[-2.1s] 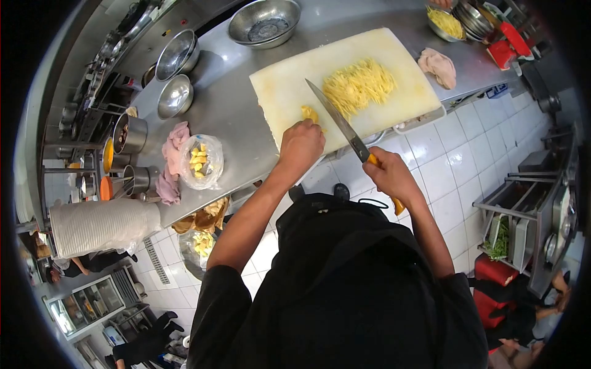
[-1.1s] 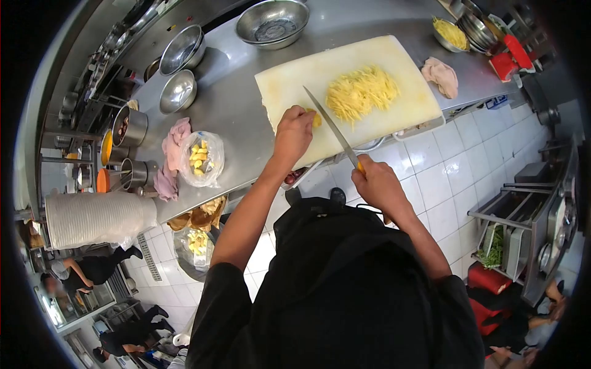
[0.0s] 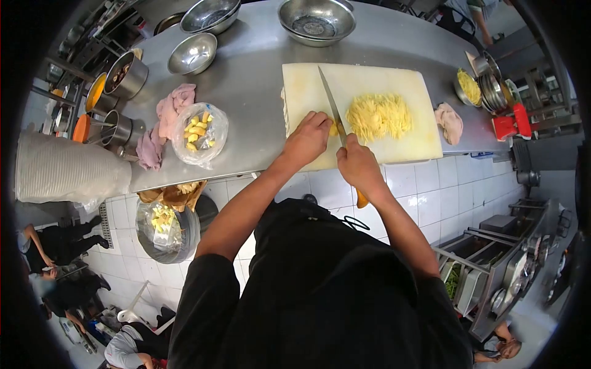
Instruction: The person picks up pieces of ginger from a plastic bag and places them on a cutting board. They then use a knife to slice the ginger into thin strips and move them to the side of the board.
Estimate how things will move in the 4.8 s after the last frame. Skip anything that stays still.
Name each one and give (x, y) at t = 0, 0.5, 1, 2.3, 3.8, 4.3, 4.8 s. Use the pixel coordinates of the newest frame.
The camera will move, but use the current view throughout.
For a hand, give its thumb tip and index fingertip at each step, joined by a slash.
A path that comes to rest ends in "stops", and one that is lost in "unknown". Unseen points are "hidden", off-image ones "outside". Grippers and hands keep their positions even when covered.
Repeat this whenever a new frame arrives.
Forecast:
large knife with orange handle: (341, 134) (349, 127) (362, 140) (346, 135) (338, 127) (336, 122) (337, 130)
left hand: (327, 129)/(328, 125) (341, 140)/(349, 132) (325, 125)/(323, 121) (322, 132)/(330, 126) stops
right hand: (342, 150)/(350, 148) (358, 163)/(367, 150) (363, 167)/(371, 156) (345, 149)/(352, 144) (337, 140)/(342, 137) (335, 135)/(340, 132) (335, 141)/(341, 137)

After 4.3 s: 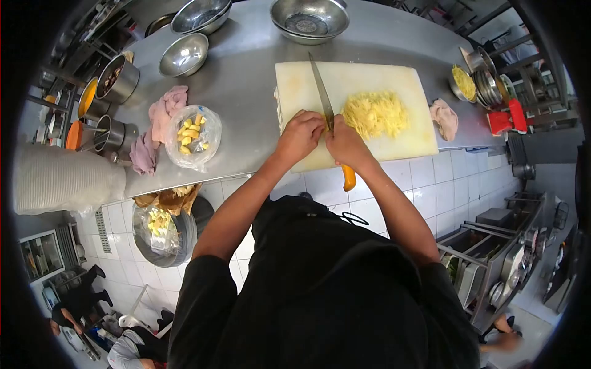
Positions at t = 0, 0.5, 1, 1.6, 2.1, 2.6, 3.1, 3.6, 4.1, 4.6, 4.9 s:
right hand: (330, 134)/(335, 131) (330, 141)/(336, 136) (328, 138)/(334, 132) (327, 137)/(333, 135) (328, 132)/(333, 129) (324, 131)/(332, 127) (323, 134)/(329, 130) (322, 132)/(327, 131) (319, 129)/(327, 128) (318, 128)/(323, 126) (318, 129)/(323, 126)

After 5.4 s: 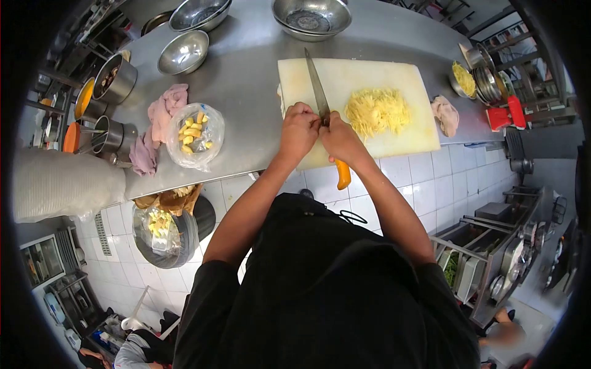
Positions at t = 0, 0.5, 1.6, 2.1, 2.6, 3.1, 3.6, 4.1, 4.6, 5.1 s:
large knife with orange handle: (325, 116) (328, 137) (395, 121) (409, 132) (408, 141) (394, 136) (351, 143) stops
left hand: (316, 121)/(318, 118) (297, 125)/(298, 120) (396, 124)/(396, 118) (393, 111)/(391, 105) (413, 94)/(416, 92) (411, 110)/(419, 108) (252, 146)/(246, 139) (192, 147)/(187, 136) (197, 145)/(198, 132) (211, 152)/(213, 142)
right hand: (324, 127)/(328, 126) (333, 153)/(336, 146) (397, 151)/(403, 139) (409, 160)/(415, 152) (406, 168)/(412, 158) (395, 168)/(403, 158) (355, 165)/(359, 152) (352, 163)/(359, 156) (346, 162)/(356, 158) (345, 162)/(355, 156)

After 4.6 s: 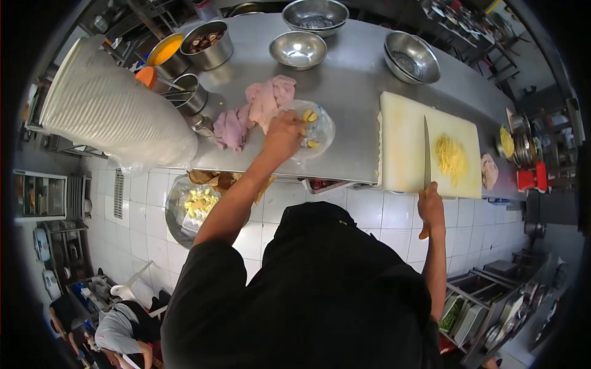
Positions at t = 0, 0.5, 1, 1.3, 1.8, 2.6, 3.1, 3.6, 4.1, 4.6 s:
large knife with orange handle: (428, 179) (427, 178) (427, 177) (428, 176) (431, 177) (433, 180) (447, 193) (432, 194) (430, 202) (436, 200)
left hand: (301, 140)/(306, 128) (314, 150)/(318, 143) (278, 113)/(279, 106) (293, 117)/(294, 106) (296, 134)/(295, 123) (410, 153)/(415, 148) (410, 155)/(416, 151) stops
right hand: (422, 191)/(429, 190) (420, 191)/(427, 188) (420, 191)/(427, 189) (421, 191)/(428, 189) (427, 191)/(432, 190) (432, 190)/(433, 189) (445, 206)/(448, 201) (432, 210)/(434, 203) (429, 218)/(431, 213) (435, 217)/(436, 215)

